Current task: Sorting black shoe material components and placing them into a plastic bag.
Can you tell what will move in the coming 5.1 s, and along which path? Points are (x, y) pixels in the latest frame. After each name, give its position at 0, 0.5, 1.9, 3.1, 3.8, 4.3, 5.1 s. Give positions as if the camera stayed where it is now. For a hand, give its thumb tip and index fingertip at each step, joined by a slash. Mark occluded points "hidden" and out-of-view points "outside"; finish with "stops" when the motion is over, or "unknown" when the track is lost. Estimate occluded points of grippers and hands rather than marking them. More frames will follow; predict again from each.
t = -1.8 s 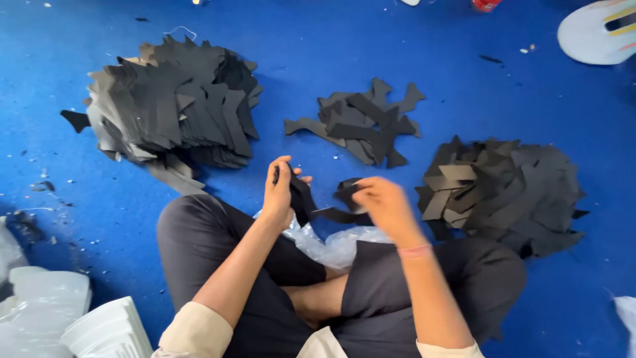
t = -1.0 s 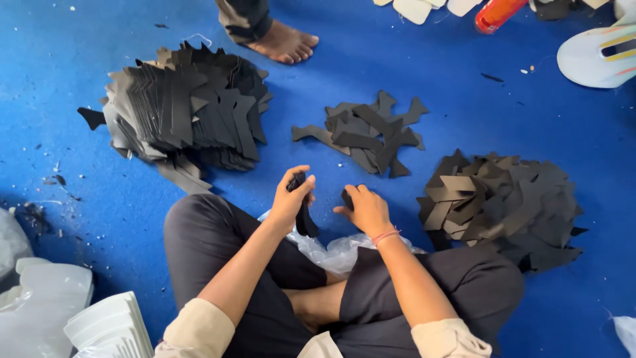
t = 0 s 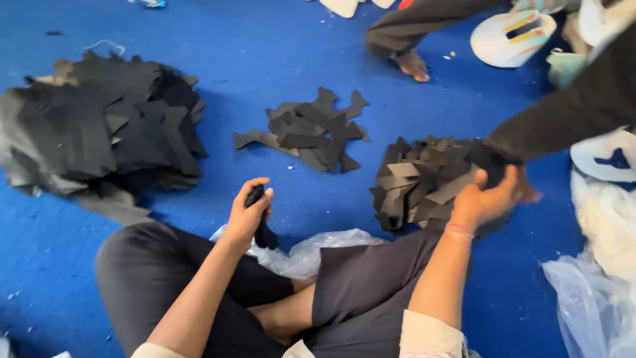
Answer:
bundle of black shoe strips: (260, 217) (238, 215) (254, 205) (259, 220) (260, 215) (259, 216) (264, 220)
black shoe strip: (260, 138) (260, 138) (307, 181) hidden hidden hidden hidden
black shoe strip: hidden hidden hidden (305, 181) (305, 181) (304, 191) (291, 228)
left hand: (272, 193)/(269, 183) (235, 185)/(230, 182) (276, 203)/(258, 190) (259, 197)/(257, 181) (263, 191)/(263, 182) (268, 194)/(262, 182) (274, 199)/(269, 189)
right hand: (478, 172)/(508, 164) (269, 182)/(269, 157) (320, 192)/(322, 194) (314, 189)/(319, 185) (389, 163)/(392, 152) (308, 188)/(300, 181) (286, 212)/(279, 207)

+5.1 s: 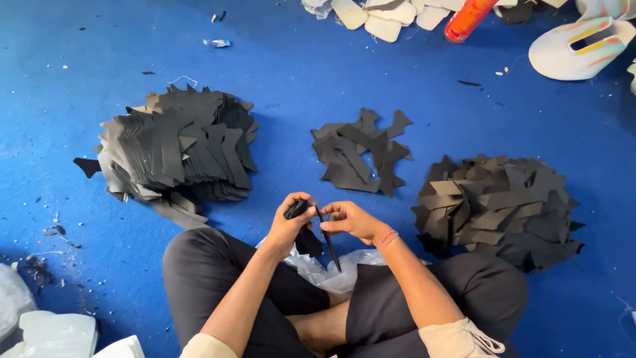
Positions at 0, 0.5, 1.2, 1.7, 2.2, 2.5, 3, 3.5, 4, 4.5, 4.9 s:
bundle of black shoe strips: (303, 229) (302, 231) (314, 217) (307, 217) (300, 216) (324, 246) (314, 244) (318, 240) (312, 245) (312, 241) (306, 233)
black shoe strip: (328, 239) (329, 224) (335, 210) hidden hidden hidden hidden hidden hidden hidden hidden
black shoe strip: hidden hidden hidden hidden hidden hidden hidden hidden hidden (345, 195) (320, 218)
right hand: (324, 222)/(318, 218) (324, 219)/(325, 220) (323, 219)/(320, 207) (304, 215)/(306, 205) (463, 164)/(473, 153) (535, 173)/(553, 172) (390, 193)/(388, 187) (526, 197)/(542, 191) (370, 185)/(376, 163) (345, 218)/(354, 190) (317, 233)/(318, 211)

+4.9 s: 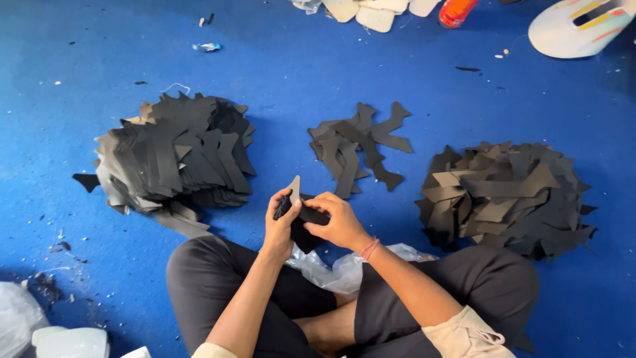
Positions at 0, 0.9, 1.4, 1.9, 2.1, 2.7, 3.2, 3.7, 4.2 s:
bundle of black shoe strips: (298, 227) (287, 223) (288, 222) (289, 233) (292, 232) (307, 242) (311, 252) (299, 236) (280, 235)
left hand: (298, 204)/(290, 191) (265, 196)/(264, 185) (282, 211)/(270, 181) (276, 198)/(276, 195) (291, 206)/(282, 192) (307, 215)/(297, 202) (311, 223)/(301, 211) (296, 203)/(289, 195) (278, 206)/(269, 196)
right hand: (307, 226)/(306, 204) (371, 181)/(366, 177) (445, 162)/(459, 161) (325, 203)/(343, 198) (338, 195)/(357, 190) (422, 167)/(420, 172) (377, 190)/(395, 178) (355, 186)/(355, 176) (305, 238)/(300, 217)

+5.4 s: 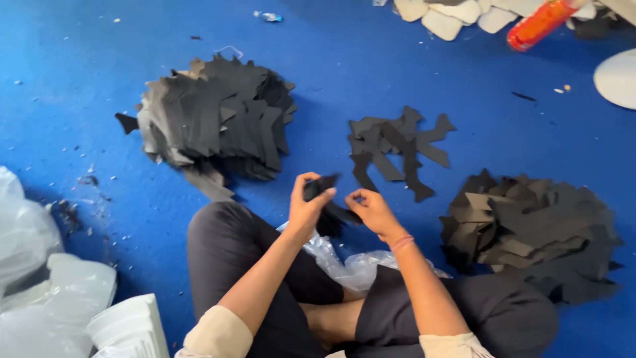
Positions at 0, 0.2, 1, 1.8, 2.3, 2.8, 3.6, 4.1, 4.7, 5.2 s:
bundle of black shoe strips: (323, 207) (319, 208) (320, 213) (317, 218) (325, 206) (317, 202) (315, 219) (317, 221) (327, 228) (328, 227)
black shoe strip: (386, 164) (386, 164) (386, 164) (339, 179) (335, 197) (352, 186) hidden hidden hidden hidden
black shoe strip: hidden hidden hidden hidden hidden hidden hidden (353, 143) (354, 218) (349, 206)
left hand: (329, 191)/(317, 177) (317, 189)/(305, 165) (320, 184)/(317, 177) (321, 189)/(314, 182) (332, 198)/(323, 177) (307, 182)/(301, 190) (330, 199)/(330, 188) (330, 212)/(328, 182) (340, 211)/(342, 198) (346, 220)/(341, 204)
right hand: (347, 200)/(348, 200) (359, 195)/(373, 182) (436, 167)/(445, 161) (353, 195)/(353, 186) (335, 208)/(333, 200) (353, 191)/(355, 183) (374, 151)/(365, 138) (366, 149)/(365, 133) (358, 216)/(354, 214) (351, 211)/(350, 216)

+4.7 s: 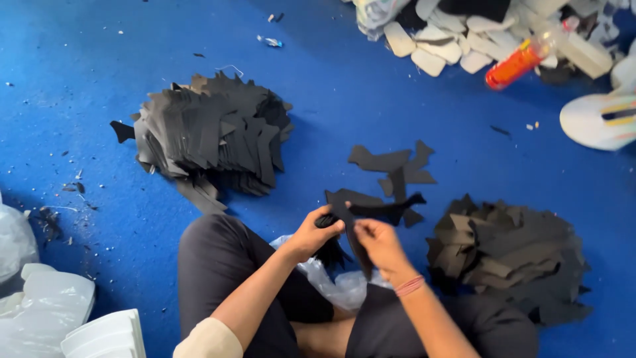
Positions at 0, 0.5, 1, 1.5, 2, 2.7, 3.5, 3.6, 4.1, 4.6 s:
black shoe strip: (353, 231) (350, 219) (499, 186) hidden hidden hidden hidden hidden hidden hidden
black shoe strip: hidden (386, 201) (386, 201) (374, 197) (373, 209) (375, 217) (544, 276) (557, 267) hidden hidden
black shoe strip: hidden (397, 187) (397, 187) (397, 187) (397, 187) (397, 187) (397, 187) (397, 187) (372, 191) (366, 220)
left hand: (342, 223)/(344, 210) (347, 232)/(343, 216) (338, 217)/(331, 204) (331, 208)/(334, 200) (338, 214)/(335, 200) (338, 216)/(331, 201) (338, 214)/(331, 198) (335, 213)/(327, 198) (328, 212)/(320, 201) (332, 213)/(324, 203)
right hand: (357, 228)/(354, 227) (351, 224)/(349, 228) (514, 204)/(508, 227) (396, 208)/(406, 193) (381, 216)/(381, 207) (384, 227)/(382, 215) (580, 277)/(580, 266) (579, 266)/(578, 255) (385, 200)/(379, 186) (375, 209)/(378, 206)

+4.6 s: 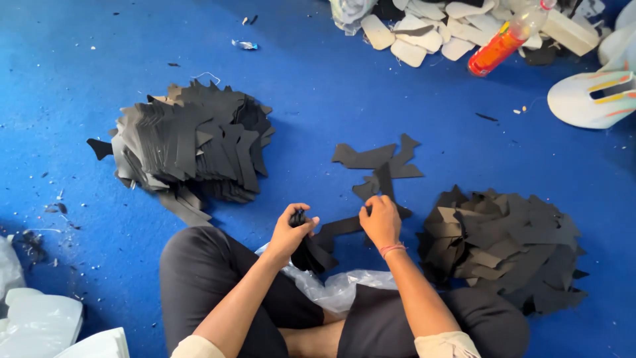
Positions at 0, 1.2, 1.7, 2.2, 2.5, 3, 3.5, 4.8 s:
bundle of black shoe strips: (308, 247) (309, 245) (312, 245) (309, 248) (310, 249) (317, 251) (315, 252) (306, 234)
black shoe strip: (348, 226) (337, 226) (322, 222) (327, 229) (331, 227) (555, 204) hidden hidden
black shoe strip: hidden hidden (361, 227) (361, 227) (361, 227) (361, 227) (349, 220) (343, 226)
left hand: (317, 221)/(309, 211) (317, 220)/(311, 220) (321, 218)/(320, 220) (320, 219)/(316, 223) (318, 220)/(312, 225) (311, 229)/(318, 201) (322, 223)/(325, 212) (308, 209)/(300, 198)
right hand: (362, 211)/(365, 208) (331, 231)/(339, 228) (325, 222)/(327, 228) (331, 216)/(326, 222) (326, 219)/(329, 212) (525, 202)/(543, 202) (353, 229)/(347, 208) (354, 223)/(351, 222)

